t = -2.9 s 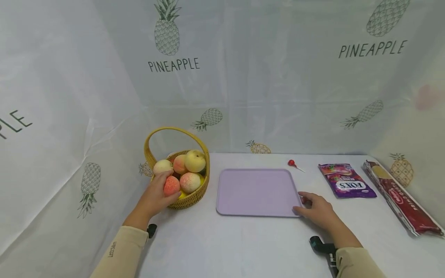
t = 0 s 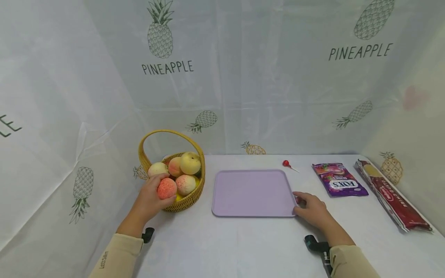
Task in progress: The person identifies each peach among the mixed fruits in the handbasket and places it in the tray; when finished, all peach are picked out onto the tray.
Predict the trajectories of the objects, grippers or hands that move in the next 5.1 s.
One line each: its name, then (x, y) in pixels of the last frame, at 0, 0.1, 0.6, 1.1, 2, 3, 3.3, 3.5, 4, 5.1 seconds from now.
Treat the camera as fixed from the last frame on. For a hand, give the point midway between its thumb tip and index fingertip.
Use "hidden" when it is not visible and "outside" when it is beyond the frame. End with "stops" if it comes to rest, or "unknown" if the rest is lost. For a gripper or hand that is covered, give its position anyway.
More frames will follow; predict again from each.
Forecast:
red-pink peach: (166, 188) (168, 188) (175, 188) (180, 188) (194, 188) (207, 190) (212, 191) (215, 192) (219, 193) (226, 187)
left hand: (171, 189) (172, 189) (180, 189) (186, 189) (199, 189) (215, 192) (220, 192) (222, 194) (226, 194) (233, 186)

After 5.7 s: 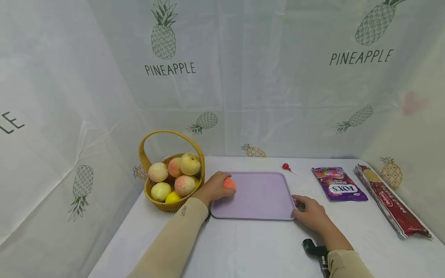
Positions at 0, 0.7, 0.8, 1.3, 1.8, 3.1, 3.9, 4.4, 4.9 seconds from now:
left hand: (234, 185) (232, 180) (232, 180) (231, 180) (233, 180) (234, 185) (226, 188) (222, 183) (213, 179)

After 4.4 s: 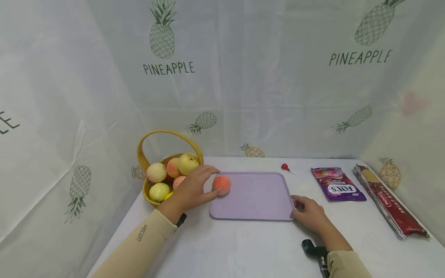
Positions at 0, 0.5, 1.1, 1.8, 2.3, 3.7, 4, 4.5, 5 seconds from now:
left hand: (221, 184) (212, 180) (205, 175) (194, 167) (191, 162) stops

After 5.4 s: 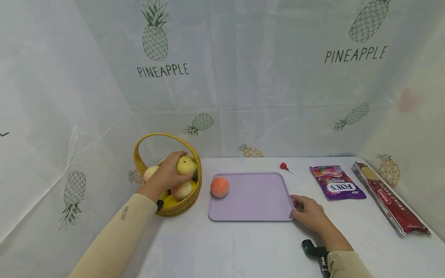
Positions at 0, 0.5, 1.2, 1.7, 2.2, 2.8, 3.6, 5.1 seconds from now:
pale yellow round fruit: (186, 166) (182, 168) (181, 170) (183, 171) (188, 173) (200, 174) (213, 182) (228, 187)
left hand: (189, 165) (186, 168) (185, 170) (188, 171) (193, 173) (206, 175) (219, 183) (235, 189)

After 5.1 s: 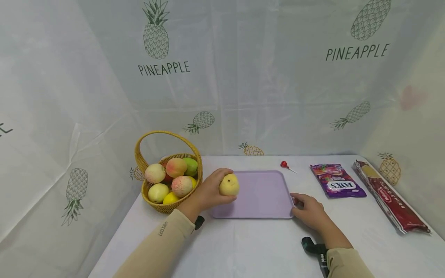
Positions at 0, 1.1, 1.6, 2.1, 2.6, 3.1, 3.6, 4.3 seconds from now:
pale yellow round fruit: (229, 185) (238, 185) (240, 184) stops
left hand: (235, 187) (245, 187) (247, 185) stops

